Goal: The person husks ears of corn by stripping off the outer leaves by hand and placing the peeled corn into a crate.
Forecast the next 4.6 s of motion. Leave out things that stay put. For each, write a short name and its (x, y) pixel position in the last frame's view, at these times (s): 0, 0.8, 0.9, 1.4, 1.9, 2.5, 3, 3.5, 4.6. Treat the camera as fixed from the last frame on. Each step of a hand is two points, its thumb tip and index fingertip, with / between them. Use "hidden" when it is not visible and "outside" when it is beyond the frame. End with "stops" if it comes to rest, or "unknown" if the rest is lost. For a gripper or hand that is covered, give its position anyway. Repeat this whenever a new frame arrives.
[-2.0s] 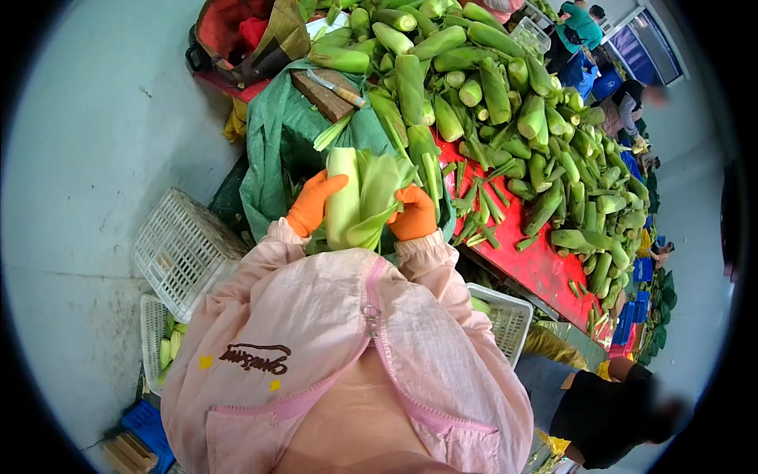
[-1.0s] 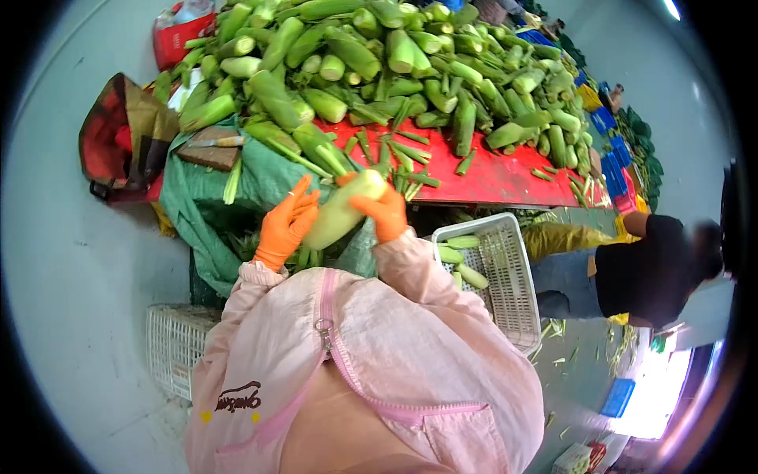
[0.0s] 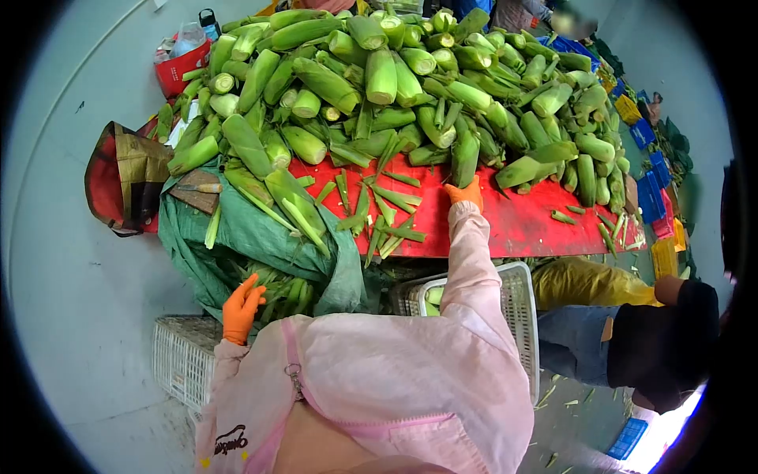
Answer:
ear of corn with green husk: (465, 156) (273, 272) (235, 281) (199, 296) (199, 294) (205, 297) (202, 300) (202, 305) (198, 299)
left hand: (255, 290)/(254, 275) (301, 295)/(294, 241) (270, 295)/(255, 244) (228, 303)/(199, 264) (227, 300)/(198, 266) (236, 305)/(206, 267) (226, 309)/(222, 277) (226, 305)/(221, 274) (184, 261)/(211, 258)
right hand: (447, 185)/(474, 175) (281, 285)/(281, 238) (252, 289)/(249, 249) (216, 286)/(224, 294) (218, 282)/(222, 292) (222, 285)/(230, 296) (220, 294)/(228, 301) (205, 283)/(225, 297) (192, 297)/(197, 301)

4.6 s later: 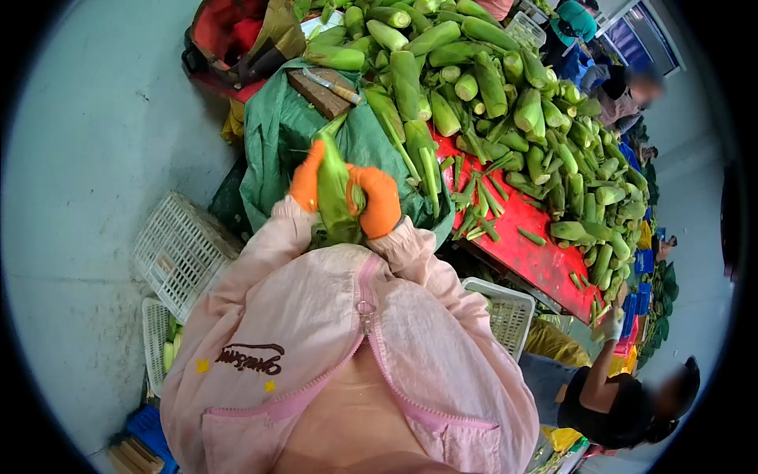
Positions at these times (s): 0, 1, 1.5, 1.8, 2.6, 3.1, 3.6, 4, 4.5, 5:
ear of corn with green husk: (334, 190) (339, 197) (342, 200) (341, 193) (285, 149) (327, 160) (336, 178) (335, 186) (338, 196) (316, 168)
strip of green corn husk: hidden hidden hidden hidden (355, 213) (352, 231) (352, 231) hidden hidden hidden
left hand: (314, 143)/(340, 157) (347, 178)/(351, 168) (339, 174)/(347, 167) (347, 170)/(347, 163) (249, 113)/(270, 117) (303, 122)/(337, 123) (337, 150)/(340, 148) (308, 134)/(350, 146) (324, 146)/(354, 156) (276, 119)/(321, 128)
right hand: (351, 183)/(352, 191) (358, 182)/(356, 185) (366, 182)/(362, 196) (352, 187)/(353, 204) (383, 209)/(385, 216) (368, 149)/(362, 160) (363, 156)/(357, 171) (371, 173)/(360, 182) (368, 190)/(354, 197) (372, 242)/(369, 251)

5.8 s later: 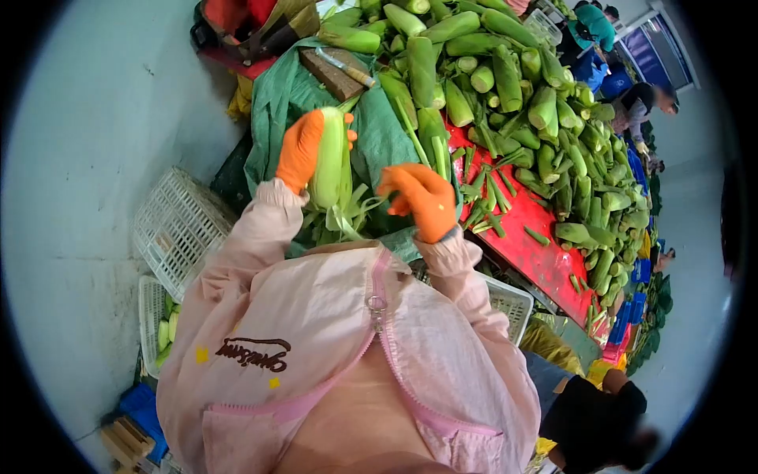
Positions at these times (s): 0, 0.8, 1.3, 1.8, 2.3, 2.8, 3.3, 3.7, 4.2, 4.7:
ear of corn with green husk: (329, 156) (340, 178) (348, 194) (316, 155) (301, 144) (373, 149) (378, 162) stops
left hand: (314, 111)/(345, 121) (343, 147)/(355, 141) (343, 152)/(375, 163) (276, 106)/(322, 115) (256, 97)/(304, 103) (367, 112)/(366, 103) (366, 145)/(361, 142) (376, 157)/(367, 155) (368, 160)/(364, 157) (365, 156)/(364, 153)
right hand: (398, 172)/(388, 177) (369, 169)/(358, 186) (380, 177)/(364, 183) (361, 238)/(353, 247) (392, 235)/(385, 245) (356, 177)/(362, 153) (380, 174)/(377, 158) (397, 171)/(379, 169) (398, 171)/(394, 164) (395, 172)/(400, 161)

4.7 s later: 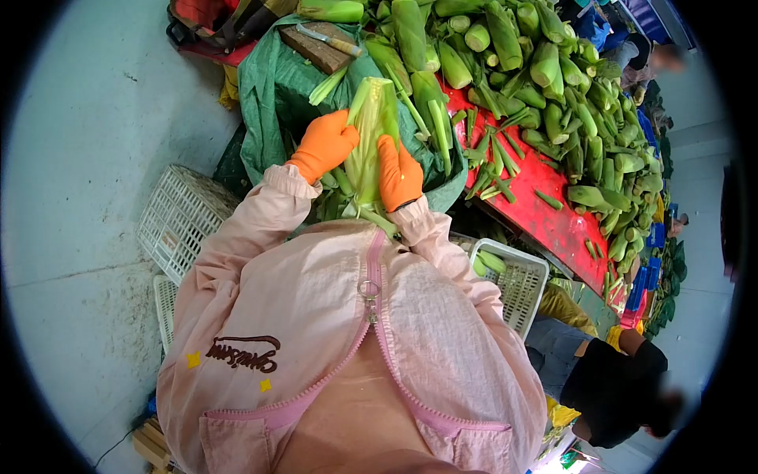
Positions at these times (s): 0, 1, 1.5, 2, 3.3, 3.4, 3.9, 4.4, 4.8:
ear of corn with green husk: (372, 135) (369, 145) (366, 149) (361, 157) (340, 149) (339, 147) (317, 121) (338, 165) (279, 124)
left hand: (352, 128)/(352, 125) (365, 145)/(356, 144) (356, 130)/(361, 130) (344, 121)/(365, 115) (323, 96)/(348, 110) (319, 93)/(346, 105) (289, 64)/(324, 78) (334, 135)/(355, 140) (256, 82)/(274, 83)
right hand: (385, 141)/(392, 130) (380, 152)/(396, 134) (380, 155)/(392, 138) (375, 137)/(391, 106) (350, 223)/(350, 222) (346, 228)/(352, 234) (353, 176)/(376, 97) (331, 190)/(327, 201) (368, 212)/(358, 223)

